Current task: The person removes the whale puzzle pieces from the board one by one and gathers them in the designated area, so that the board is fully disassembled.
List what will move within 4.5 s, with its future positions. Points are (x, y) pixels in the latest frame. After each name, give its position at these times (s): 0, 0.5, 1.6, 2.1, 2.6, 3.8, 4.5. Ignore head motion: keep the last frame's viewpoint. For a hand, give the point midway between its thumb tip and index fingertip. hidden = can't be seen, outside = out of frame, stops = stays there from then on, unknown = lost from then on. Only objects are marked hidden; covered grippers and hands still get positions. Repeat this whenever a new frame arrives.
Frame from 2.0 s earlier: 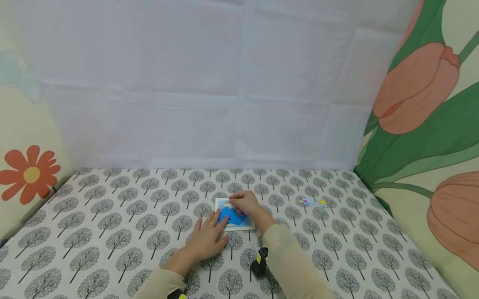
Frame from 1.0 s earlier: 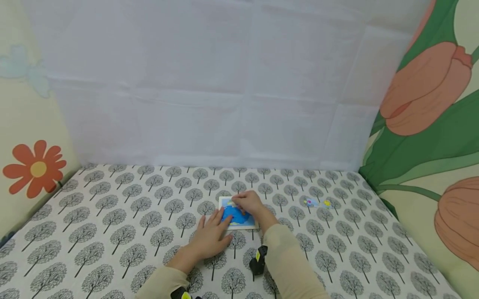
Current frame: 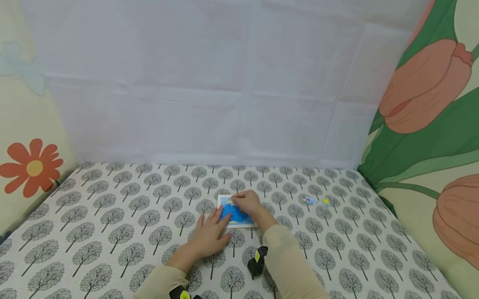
pale blue corner puzzle piece: (226, 201) (226, 201) (227, 200) (226, 201) (227, 201) (227, 198) (237, 195)
right hand: (216, 196) (217, 198) (217, 196) (216, 196) (216, 195) (215, 194) (226, 189)

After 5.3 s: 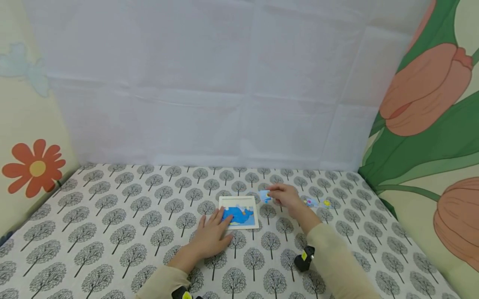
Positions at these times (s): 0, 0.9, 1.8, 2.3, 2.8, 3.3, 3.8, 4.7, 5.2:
pale blue corner puzzle piece: (265, 196) (291, 190) (296, 198) (294, 200) stops
right hand: (252, 190) (278, 186) (283, 192) (282, 194) (281, 195) (282, 195) (284, 192) (271, 185) (257, 191)

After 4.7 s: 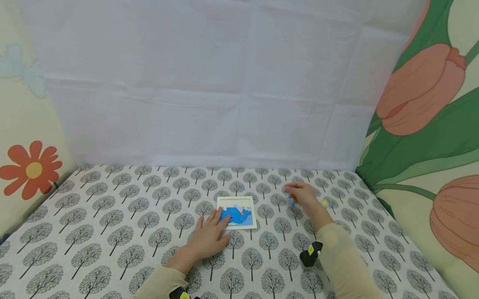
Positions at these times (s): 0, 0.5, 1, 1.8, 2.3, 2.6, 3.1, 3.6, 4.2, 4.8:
right hand: (269, 185) (255, 191) (245, 197) (237, 203) (233, 207) stops

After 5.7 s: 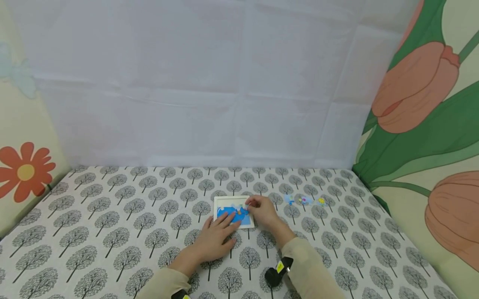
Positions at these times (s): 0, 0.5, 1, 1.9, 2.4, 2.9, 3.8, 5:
blue and pink whale-tail puzzle piece: (243, 211) (244, 210) (243, 210) (245, 209) (252, 207) (262, 205) (290, 201) (330, 207)
right hand: (231, 205) (232, 205) (232, 205) (234, 202) (239, 200) (249, 198) (277, 195) (316, 200)

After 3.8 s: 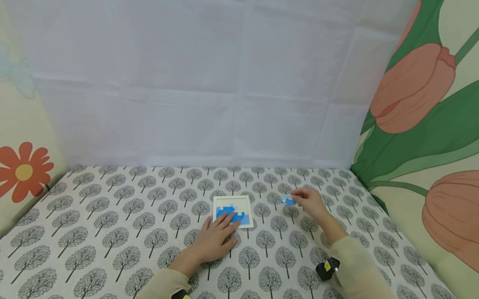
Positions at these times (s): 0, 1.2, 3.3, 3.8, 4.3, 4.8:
blue and pink whale-tail puzzle piece: (289, 201) (329, 207) (325, 213) stops
right hand: (276, 195) (315, 200) (312, 206) (313, 201) (294, 190) (272, 186)

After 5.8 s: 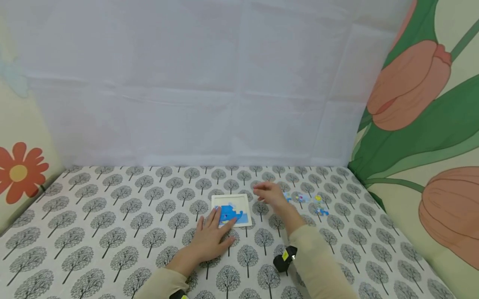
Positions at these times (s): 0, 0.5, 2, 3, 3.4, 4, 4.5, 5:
bright blue whale-body puzzle piece: (231, 210) (231, 210) (231, 210) (231, 210) (231, 209) (232, 208) (233, 208) (242, 203)
right hand: (238, 188) (225, 195) (220, 203) (219, 204) (220, 204) (220, 203) (220, 202) (230, 197)

